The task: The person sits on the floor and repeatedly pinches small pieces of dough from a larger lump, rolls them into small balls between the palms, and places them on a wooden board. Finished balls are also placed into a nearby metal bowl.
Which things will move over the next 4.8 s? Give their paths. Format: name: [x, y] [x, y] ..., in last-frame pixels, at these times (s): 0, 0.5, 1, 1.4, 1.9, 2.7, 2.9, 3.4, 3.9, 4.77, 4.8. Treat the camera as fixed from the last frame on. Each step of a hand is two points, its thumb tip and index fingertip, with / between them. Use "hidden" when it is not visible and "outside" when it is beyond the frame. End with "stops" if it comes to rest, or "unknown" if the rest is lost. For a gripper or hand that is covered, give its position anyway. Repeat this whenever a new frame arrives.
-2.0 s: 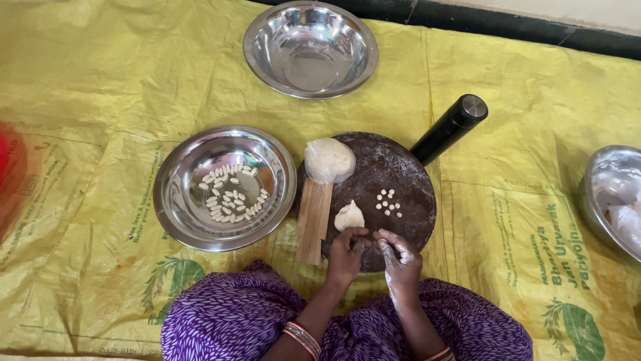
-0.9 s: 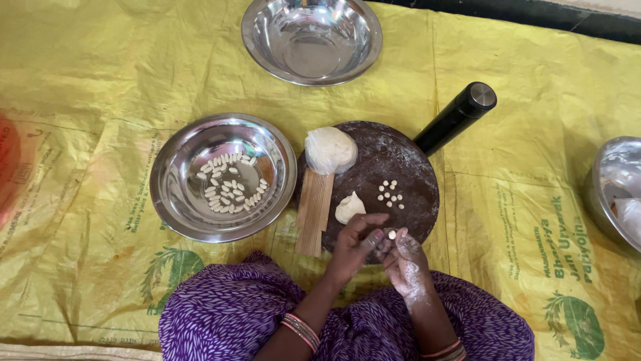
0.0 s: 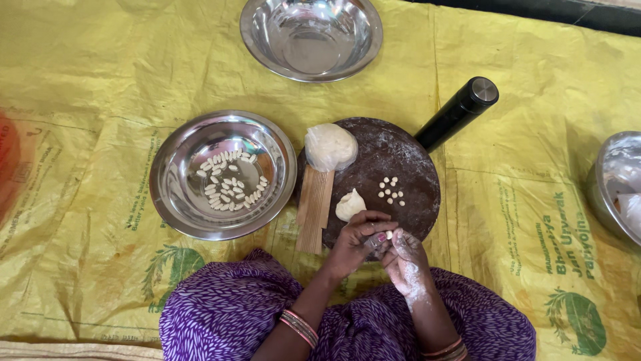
small dough lump: [350, 206] [350, 206] [350, 206] [350, 206] [350, 206] [350, 206] [350, 206] [350, 206] [350, 206] [372, 213] [372, 214]
tiny dough ball: [389, 235] [384, 233] [378, 234] [380, 234] hidden hidden hidden hidden [400, 188] stops
left hand: [384, 241]/[395, 228] [382, 237]/[389, 227] [382, 235]/[381, 232] [354, 213]/[358, 208] [327, 214]/[364, 211] [309, 207]/[343, 200] [346, 212]/[349, 206] [345, 209]/[351, 211] [366, 231]/[363, 225] [378, 272]/[367, 235] [377, 272]/[368, 235]
right hand: [398, 231]/[387, 234] [392, 233]/[383, 234] [387, 238]/[381, 234] [391, 238]/[383, 235] [349, 265]/[349, 226] [341, 263]/[340, 256] [374, 238]/[372, 228] [409, 182]/[414, 176] [368, 237]/[368, 225] [383, 222]/[387, 206] [381, 224]/[385, 206]

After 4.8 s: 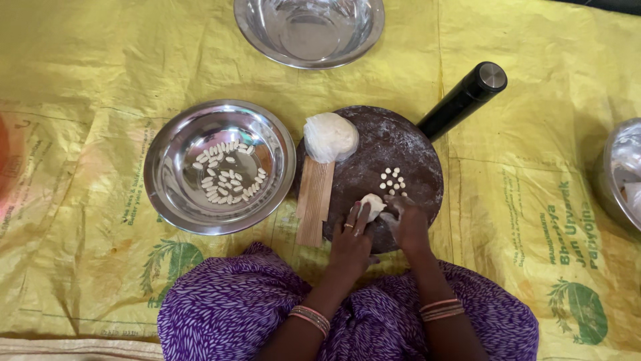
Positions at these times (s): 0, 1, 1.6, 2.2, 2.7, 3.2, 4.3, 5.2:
tiny dough ball: hidden hidden hidden [373, 227] hidden hidden hidden [412, 190]
left hand: [377, 264]/[368, 227] [370, 253]/[379, 242] [363, 257]/[361, 252] [357, 199]/[373, 195] [306, 189]/[358, 170] [310, 196]/[361, 183] [300, 198]/[347, 181] [309, 200]/[342, 192]
right hand: [381, 215]/[386, 197] [384, 208]/[384, 202] [380, 213]/[384, 206] [378, 230]/[378, 221] [361, 241]/[336, 229] [356, 242]/[332, 232] [354, 249]/[344, 242] [436, 179]/[438, 176]

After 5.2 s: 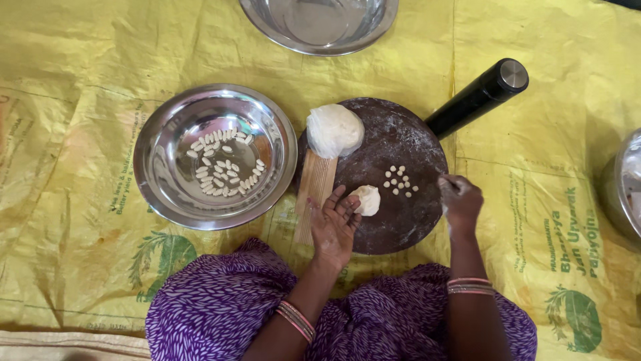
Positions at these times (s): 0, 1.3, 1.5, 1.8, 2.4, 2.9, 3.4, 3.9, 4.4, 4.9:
tiny dough ball: hidden hidden hidden [368, 226] hidden hidden hidden [353, 265] [382, 244] [392, 241]
left hand: [309, 198]/[343, 190] [343, 205]/[376, 208] [337, 205]/[375, 207] [330, 197]/[362, 193] [336, 213]/[377, 202] [306, 210]/[361, 195] [308, 217]/[367, 200] [318, 214]/[371, 201] [383, 236]/[391, 227] [390, 252]/[399, 238]
right hand: [441, 180]/[443, 177] [378, 224]/[381, 219] [376, 226]/[377, 217] [372, 234]/[371, 225] [371, 269]/[361, 235] [362, 286]/[338, 260] [372, 282]/[350, 254] [354, 270]/[355, 255] [387, 246]/[386, 238] [399, 245]/[393, 238]

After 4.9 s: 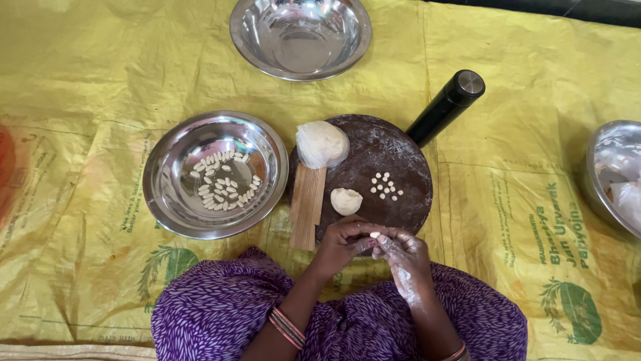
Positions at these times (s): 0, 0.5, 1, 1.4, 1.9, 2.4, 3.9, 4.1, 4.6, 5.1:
tiny dough ball: [375, 235] hidden hidden hidden hidden hidden [398, 181] stops
left hand: [374, 244]/[380, 230] [363, 226]/[365, 221] [327, 213]/[326, 208] [340, 223]/[334, 212] [343, 235]/[338, 217] [352, 231]/[349, 217] [353, 256]/[354, 229] [356, 252]/[357, 228] [364, 272]/[356, 231] [363, 253]/[358, 226]
right hand: [382, 237]/[376, 233] [378, 239]/[373, 238] [363, 238]/[354, 207] [354, 233]/[353, 216] [353, 240]/[353, 229] [408, 191]/[410, 186] [367, 212]/[362, 203] [365, 212]/[365, 203] [361, 223]/[366, 218] [391, 226]/[378, 232]

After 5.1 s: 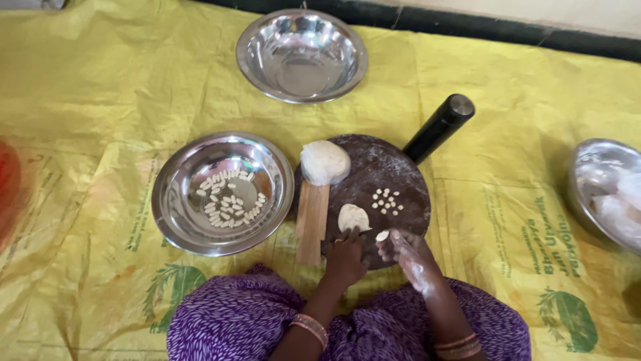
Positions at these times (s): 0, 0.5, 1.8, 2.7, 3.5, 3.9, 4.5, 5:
tiny dough ball: [382, 236] hidden hidden hidden hidden [345, 250] [366, 246] [383, 243]
left hand: [369, 261]/[363, 236] [313, 217]/[354, 202] [350, 224]/[372, 224] [318, 209]/[357, 203] [313, 211]/[357, 202] [313, 213]/[359, 200] [329, 215]/[368, 210] [384, 251]/[388, 238]
right hand: [397, 234]/[384, 240] [339, 305]/[344, 257] [334, 297]/[356, 272] [337, 283]/[344, 244] [338, 293]/[344, 253] [357, 274]/[358, 246] [360, 265]/[356, 253] [392, 245]/[384, 246]

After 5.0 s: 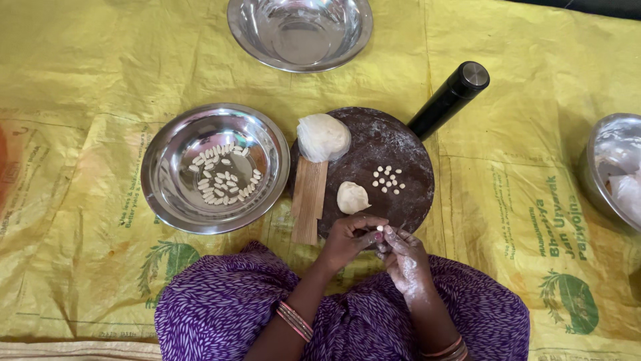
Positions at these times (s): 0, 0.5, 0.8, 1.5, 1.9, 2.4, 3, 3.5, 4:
tiny dough ball: [380, 228] [377, 226] [375, 229] [341, 200] [344, 202] [346, 204] [352, 206] hidden hidden
left hand: [381, 236]/[385, 222] [377, 233]/[383, 222] [372, 234]/[374, 225] [343, 205]/[346, 199] [347, 207]/[343, 201] [349, 208]/[345, 202] [350, 208]/[351, 204] [353, 216]/[354, 208] [353, 217]/[352, 209]
right hand: [389, 229]/[382, 230] [385, 231]/[380, 230] [383, 233]/[378, 234] [373, 208]/[373, 198] [369, 203]/[375, 200] [355, 212]/[353, 199] [360, 207]/[356, 197] [399, 179]/[400, 174] [411, 178]/[413, 170]

